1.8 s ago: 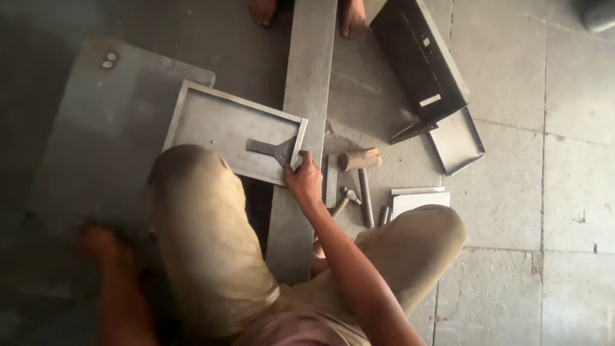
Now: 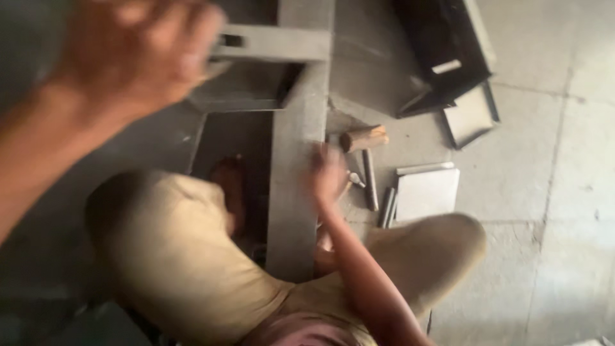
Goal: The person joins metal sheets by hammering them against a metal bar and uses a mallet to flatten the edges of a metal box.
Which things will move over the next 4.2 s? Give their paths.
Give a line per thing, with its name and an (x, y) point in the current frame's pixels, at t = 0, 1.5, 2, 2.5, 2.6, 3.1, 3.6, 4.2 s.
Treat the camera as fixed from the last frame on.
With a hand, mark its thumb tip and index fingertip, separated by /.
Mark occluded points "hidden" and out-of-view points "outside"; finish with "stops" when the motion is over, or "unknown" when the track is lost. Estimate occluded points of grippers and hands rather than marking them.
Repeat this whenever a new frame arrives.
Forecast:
shallow rectangular metal tray: (255, 67) (277, 94) (238, 107) (241, 133) (241, 131) (237, 128) (243, 132) (220, 132)
ball-peen hammer with wooden handle: (346, 189) (282, 149) (370, 173) (375, 170) (370, 176) (364, 187) (367, 176) (367, 176)
left hand: (220, 42)/(198, 4) (255, 70)/(263, 55) (192, 114)/(169, 96) (260, 159)/(253, 116) (261, 160)/(256, 118) (150, 149)/(117, 131) (77, 209)/(91, 209) unknown
right hand: (312, 161)/(317, 155) (279, 174)/(284, 149) (360, 192)/(387, 166) (358, 183)/(390, 167) (353, 180)/(381, 165) (356, 186)/(360, 167) (305, 156)/(316, 134) (345, 186)/(351, 183)

